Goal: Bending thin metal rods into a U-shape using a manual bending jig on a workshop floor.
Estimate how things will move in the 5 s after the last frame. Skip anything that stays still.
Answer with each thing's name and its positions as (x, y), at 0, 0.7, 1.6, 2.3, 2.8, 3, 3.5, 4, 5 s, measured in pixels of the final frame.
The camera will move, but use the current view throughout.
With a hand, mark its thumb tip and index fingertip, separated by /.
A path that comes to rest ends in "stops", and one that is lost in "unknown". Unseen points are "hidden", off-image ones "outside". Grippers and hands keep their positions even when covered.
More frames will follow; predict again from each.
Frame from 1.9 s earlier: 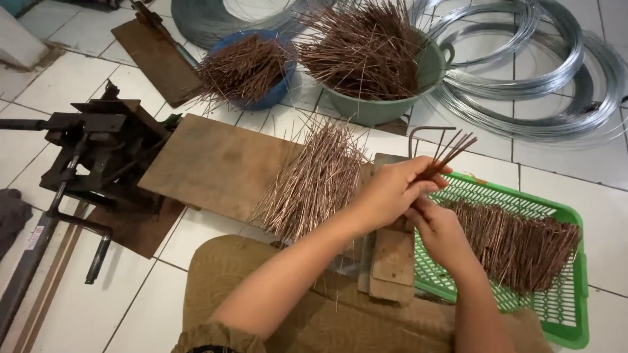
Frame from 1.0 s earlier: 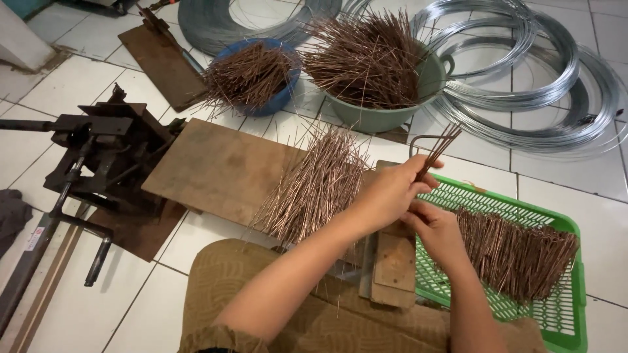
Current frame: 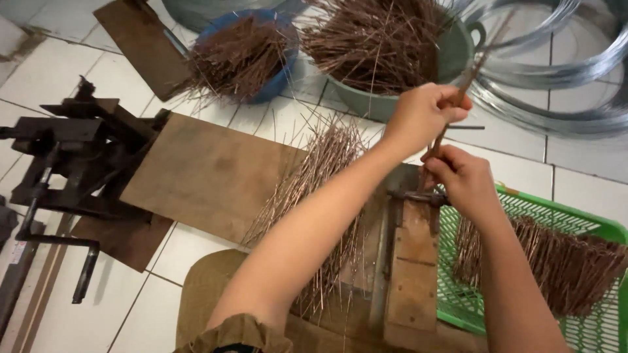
small bunch of copper rods: (459, 100) (424, 135) (420, 183) (419, 184) (419, 184) (421, 187) (423, 183) (419, 232) (415, 253)
bent metal lever of the bending jig: (434, 132) (434, 132) (434, 132) (434, 132) (434, 132) (434, 132) (449, 111) (507, 150) (469, 299)
left hand: (470, 117)/(469, 111) (433, 134)/(431, 129) (430, 176)/(422, 173) (430, 196)/(400, 163) (427, 234)/(380, 193) (426, 232)/(378, 193) (421, 231)/(379, 197) (421, 225)/(379, 191) (432, 232)/(388, 196)
right hand: (424, 163)/(424, 163) (420, 166)/(418, 172) (418, 152)/(419, 147) (413, 156)/(417, 148) (413, 156)/(415, 153) (432, 131)/(438, 127) (436, 100)/(467, 88) (561, 110)/outside outside

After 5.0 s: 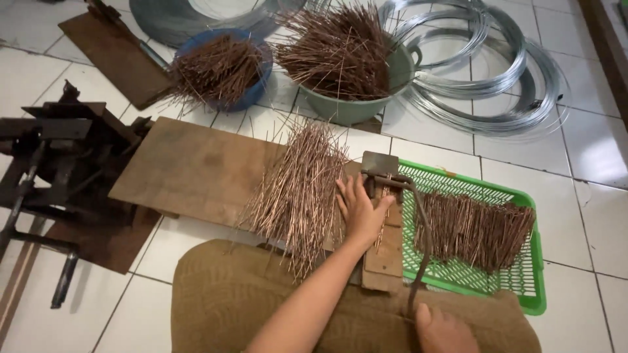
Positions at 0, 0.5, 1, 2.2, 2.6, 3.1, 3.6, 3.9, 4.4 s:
small bunch of copper rods: (382, 216) (387, 199) (386, 197) (395, 188) (403, 163) (482, 231) hidden hidden hidden
bent metal lever of the bending jig: (426, 257) (429, 93) (393, 136) (388, 134) stops
left hand: (393, 196)/(357, 173) (395, 194)/(355, 174) (394, 194)/(376, 191) (392, 200)/(381, 180) (405, 211)/(379, 173) (400, 220)/(379, 172) (356, 186)/(340, 165) (291, 169)/(273, 159) (279, 175)/(276, 172)
right hand: (425, 328)/(427, 321) (455, 54)/(467, 43) (400, 137)/(405, 127) (406, 202)/(399, 202) (410, 175)/(402, 174) (472, 242)/(472, 248) (460, 218)/(476, 230) (443, 215)/(452, 221) (439, 217)/(445, 220)

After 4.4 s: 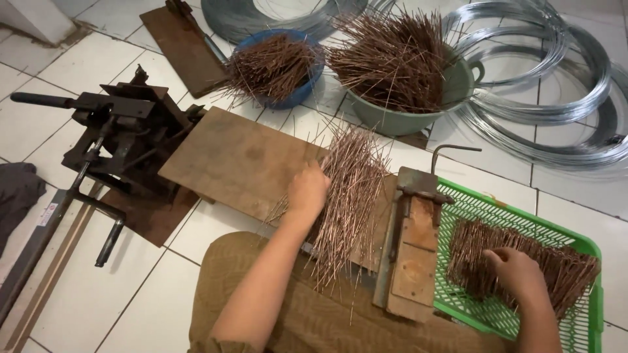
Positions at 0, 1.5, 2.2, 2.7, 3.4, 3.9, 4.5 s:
small bunch of copper rods: hidden (421, 197) (432, 227) (465, 201) (477, 121) (435, 140) (423, 185)
left hand: (320, 179)/(317, 176) (433, 192)/(436, 177) (447, 217)/(457, 211) (478, 213)/(484, 203) (478, 139)/(485, 124) (445, 135)/(443, 131) (432, 180)/(431, 176)
right hand: (484, 250)/(490, 254) (446, 244)/(419, 248) (441, 257)/(419, 254) (436, 227)/(433, 222) (436, 166)/(438, 162) (424, 169)/(423, 171) (427, 161)/(427, 160)

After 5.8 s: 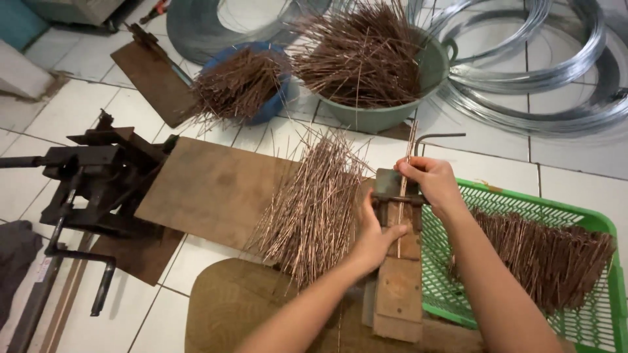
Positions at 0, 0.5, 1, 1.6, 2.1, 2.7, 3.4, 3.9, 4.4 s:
small bunch of copper rods: (403, 186) (403, 190) (402, 185) (408, 239) (403, 244) (402, 244) (401, 238) (408, 244) (417, 235)
bent metal lever of the bending jig: (417, 144) (420, 146) (432, 110) (484, 247) (463, 285) (448, 104) (417, 148) stops
left hand: (408, 231)/(367, 191) (404, 221)/(372, 200) (397, 218)/(368, 198) (391, 210)/(378, 198) (404, 220)/(375, 198) (407, 221)/(363, 198) (405, 220)/(385, 184) (411, 219)/(404, 191) (406, 215)/(389, 183)
right hand: (396, 164)/(399, 163) (420, 142)/(444, 128) (430, 99)/(461, 75) (467, 303)/(506, 344) outside (504, 58)/(497, 30) (461, 177)/(458, 177) (408, 269)/(415, 269) (424, 262)/(415, 262)

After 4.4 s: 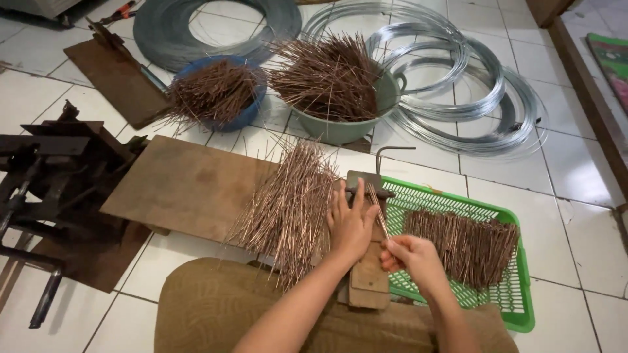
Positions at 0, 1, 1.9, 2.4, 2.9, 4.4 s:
small bunch of copper rods: (382, 224) (476, 256) hidden hidden hidden hidden
small bunch of copper rods: hidden hidden hidden hidden (253, 202) (379, 196)
left hand: (375, 203)/(360, 178) (376, 210)/(357, 183) (288, 198)/(274, 195) (279, 193)/(270, 188) (258, 190)/(257, 180) (385, 214)/(392, 197)
right hand: (388, 245)/(380, 247) (465, 268)/(464, 278) (437, 240)/(445, 245) (427, 245)/(429, 245) (428, 248)/(428, 246) (371, 248)/(368, 225)

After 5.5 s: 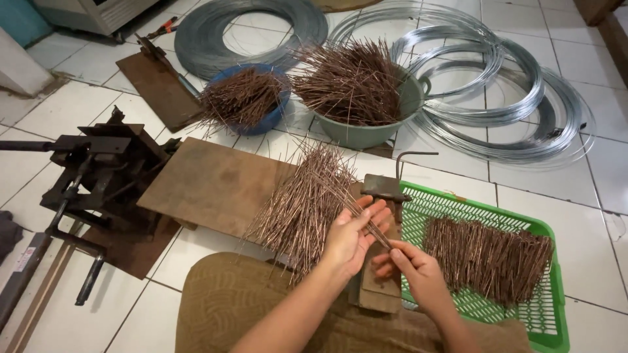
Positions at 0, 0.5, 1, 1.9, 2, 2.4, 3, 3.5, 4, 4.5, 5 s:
small bunch of copper rods: (361, 216) (389, 230) (421, 183) (418, 115) (414, 118) (393, 144) (384, 180) (385, 195) (385, 191) (388, 189) (389, 180)
left hand: (369, 212)/(372, 201) (394, 216)/(402, 213) (435, 193)/(436, 179) (419, 129)/(428, 120) (414, 132)/(420, 121) (402, 140)/(400, 138) (392, 171)/(391, 172) (395, 186)/(390, 185) (397, 183)/(390, 186) (390, 216)/(355, 192) (389, 214)/(359, 198)
right hand: (392, 251)/(381, 243) (418, 250)/(386, 257) (400, 211)/(396, 206) (393, 165)/(393, 162) (391, 163)/(390, 161) (385, 172)/(386, 173) (394, 151)/(390, 157) (383, 162)/(384, 162) (384, 160)/(385, 160) (386, 160)/(385, 160) (409, 149)/(409, 155)

